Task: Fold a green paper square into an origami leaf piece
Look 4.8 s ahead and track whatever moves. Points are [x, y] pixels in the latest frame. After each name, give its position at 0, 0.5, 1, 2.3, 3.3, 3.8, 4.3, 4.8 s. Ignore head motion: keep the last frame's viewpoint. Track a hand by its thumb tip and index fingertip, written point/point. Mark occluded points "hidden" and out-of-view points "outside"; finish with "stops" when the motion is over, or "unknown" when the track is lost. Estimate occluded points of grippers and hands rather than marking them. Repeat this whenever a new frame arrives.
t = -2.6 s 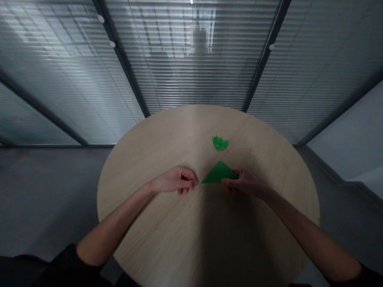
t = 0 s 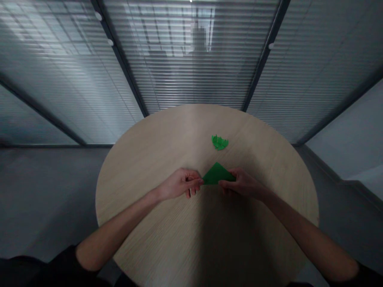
green folded paper triangle: [217, 175] [218, 174] [217, 175] [210, 173] [208, 175] stops
left hand: [205, 182]/[199, 189] [205, 184]/[199, 189] [206, 182]/[199, 190] [200, 183]/[192, 186] [205, 180]/[203, 178] [208, 181]/[207, 176] [212, 186]/[210, 182] [211, 188]/[209, 180]
right hand: [217, 185]/[222, 188] [216, 184]/[223, 189] [216, 184]/[223, 189] [221, 181]/[225, 183] [218, 182]/[220, 183] [215, 186]/[217, 188] [212, 187]/[214, 189] [211, 187]/[214, 191]

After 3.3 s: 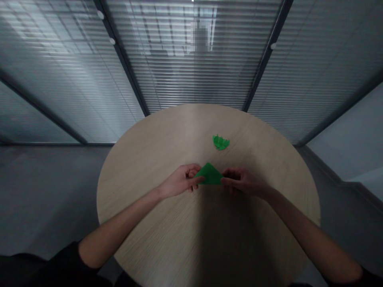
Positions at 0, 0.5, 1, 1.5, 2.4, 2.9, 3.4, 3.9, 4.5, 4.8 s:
green folded paper triangle: [209, 175] [212, 175] [211, 175] [211, 175] [212, 174] [217, 173] [216, 173] [211, 172] [214, 176] [213, 179]
left hand: [206, 180]/[204, 177] [209, 181]/[208, 175] [213, 185]/[211, 181] [212, 187]/[210, 180] [209, 187]/[208, 176] [203, 184]/[201, 175] [209, 179]/[206, 171] [207, 181]/[199, 188] [207, 182]/[200, 187] [208, 181]/[207, 180]
right hand: [219, 182]/[221, 183] [215, 185]/[218, 188] [213, 187]/[215, 189] [212, 187]/[214, 191] [213, 186]/[218, 189] [217, 183]/[222, 186] [216, 184]/[222, 188] [219, 182]/[221, 185] [221, 169]/[220, 177] [218, 176]/[218, 183]

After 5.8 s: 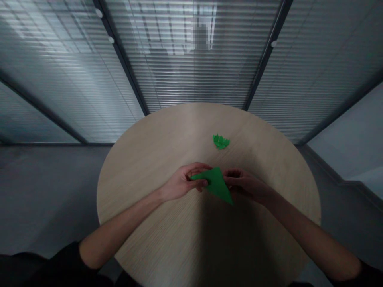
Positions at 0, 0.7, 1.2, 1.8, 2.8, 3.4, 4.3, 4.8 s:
green folded paper triangle: [216, 183] [215, 181] [214, 170] [216, 175] [214, 173] [212, 175] stops
left hand: [209, 183]/[212, 171] [209, 181]/[215, 171] [207, 182]/[208, 172] [210, 179]/[210, 179] [204, 169]/[204, 169] [205, 170]/[203, 169] [213, 181]/[208, 167] [211, 176]/[210, 175]
right hand: [222, 179]/[220, 182] [216, 179]/[218, 181] [223, 170]/[225, 168] [215, 176]/[216, 175] [222, 171]/[220, 171] [227, 173]/[222, 173] [214, 176]/[218, 174] [215, 178]/[218, 166]

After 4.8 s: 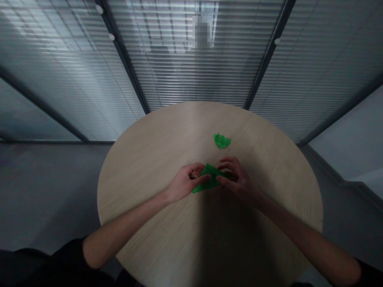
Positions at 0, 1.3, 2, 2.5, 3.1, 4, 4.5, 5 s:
green folded paper triangle: [210, 178] [212, 169] [211, 170] [212, 173] [209, 169] [211, 170] [212, 176] [212, 178]
left hand: [212, 176]/[211, 175] [210, 180]/[206, 179] [212, 182]/[210, 178] [209, 188]/[212, 178] [210, 185]/[211, 176] [211, 181]/[204, 180] [214, 176]/[210, 165] [214, 174]/[206, 180]
right hand: [216, 178]/[219, 166] [217, 176]/[220, 181] [217, 176]/[216, 178] [218, 184]/[212, 180] [219, 177]/[217, 176] [217, 176]/[217, 181] [214, 180]/[219, 180] [215, 178]/[217, 172]

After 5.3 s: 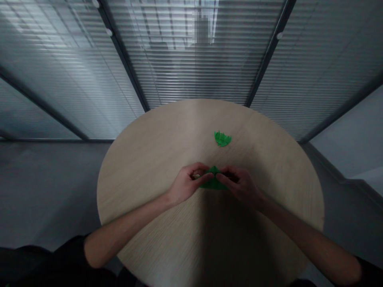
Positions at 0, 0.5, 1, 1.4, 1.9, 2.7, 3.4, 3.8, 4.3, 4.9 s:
green folded paper triangle: [214, 179] [214, 180] [214, 180] [213, 180] [212, 183] [212, 184] [212, 185] [209, 180] [201, 170] [205, 175]
left hand: [214, 174]/[210, 177] [213, 173]/[208, 180] [213, 174]/[209, 180] [213, 173]/[208, 181] [214, 175]/[212, 178] [214, 174]/[211, 179] [215, 173]/[209, 180] [209, 169]/[207, 175] [199, 160]/[196, 167] [204, 166]/[202, 172]
right hand: [216, 176]/[215, 179] [216, 176]/[215, 181] [216, 175]/[216, 181] [216, 175]/[216, 180] [216, 177]/[216, 184] [215, 177]/[215, 183] [214, 178]/[215, 184] [211, 185]/[216, 190] [214, 182]/[220, 189] [212, 186]/[217, 189]

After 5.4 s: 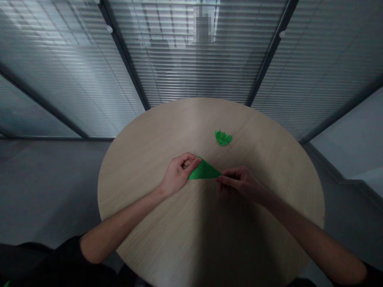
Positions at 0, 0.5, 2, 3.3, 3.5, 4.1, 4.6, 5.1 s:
green folded paper triangle: [203, 170] [204, 171] [214, 179] [220, 174] [220, 174] [221, 172] [219, 176] [218, 177]
left hand: [203, 160]/[199, 167] [202, 161]/[199, 167] [217, 176]/[213, 179] [213, 180]/[207, 185] [211, 178]/[204, 186] [205, 166]/[201, 183] [214, 180]/[208, 185] [216, 180]/[210, 185]
right hand: [216, 179]/[218, 188] [214, 182]/[217, 183] [213, 177]/[216, 184] [220, 172]/[224, 178] [221, 171]/[225, 178] [222, 169]/[225, 176] [218, 173]/[221, 180] [217, 174]/[219, 182]

